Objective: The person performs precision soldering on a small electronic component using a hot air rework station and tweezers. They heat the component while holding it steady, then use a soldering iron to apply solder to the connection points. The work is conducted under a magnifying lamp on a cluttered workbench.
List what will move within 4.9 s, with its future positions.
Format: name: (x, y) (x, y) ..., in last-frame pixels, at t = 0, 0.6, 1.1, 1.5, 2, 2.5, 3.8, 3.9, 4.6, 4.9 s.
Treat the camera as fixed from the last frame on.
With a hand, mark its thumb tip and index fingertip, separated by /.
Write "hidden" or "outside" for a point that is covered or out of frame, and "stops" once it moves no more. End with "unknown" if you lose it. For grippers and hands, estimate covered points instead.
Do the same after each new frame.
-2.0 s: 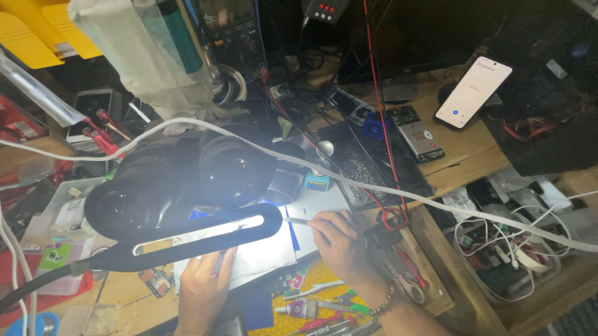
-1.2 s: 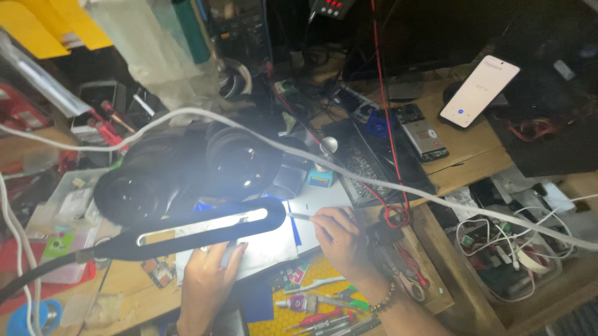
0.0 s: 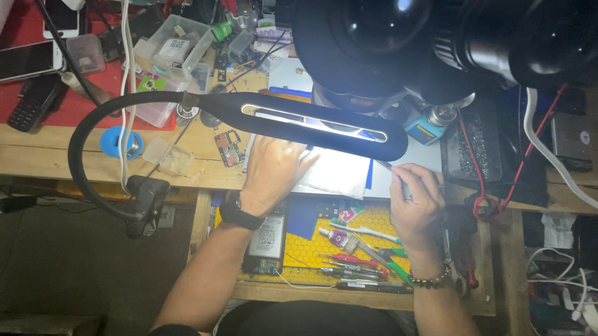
right hand: (395, 177)/(394, 169) (396, 177)/(395, 168) (397, 177)/(397, 168) (394, 176)/(394, 167) (401, 178)/(403, 170) (404, 177)/(407, 170) (415, 115)/(412, 102) (421, 86)/(417, 74) (405, 21)/(407, 15) (409, 2)/(395, 29)

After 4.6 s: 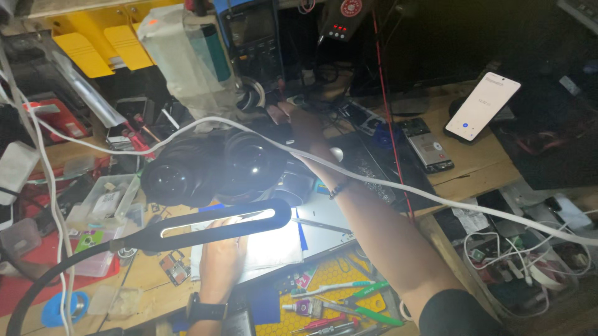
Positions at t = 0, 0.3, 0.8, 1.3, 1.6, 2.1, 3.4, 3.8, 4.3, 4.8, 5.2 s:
right hand: (273, 117)/(275, 112) (267, 107)/(269, 124) (267, 126)/(275, 101) (273, 131)/(274, 102) (288, 134)/(273, 102) (319, 155)/(320, 136) (346, 205)/(348, 184) (344, 209)/(342, 193) (338, 197)/(334, 191) (321, 107)/(328, 108) (305, 82)/(308, 85)

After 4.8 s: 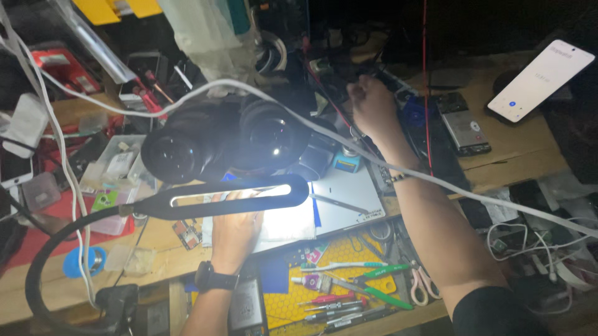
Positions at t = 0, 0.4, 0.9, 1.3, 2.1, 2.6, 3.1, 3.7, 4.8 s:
soldering iron with green grip: hidden (355, 62) (416, 149) (379, 216) (318, 214) (315, 220) stops
right hand: (347, 86)/(354, 87) (332, 57)/(334, 60) (416, 165)/(421, 150) (375, 214)/(376, 205) (294, 207)/(292, 193) (291, 211)/(296, 205) (296, 214)/(298, 205) stops

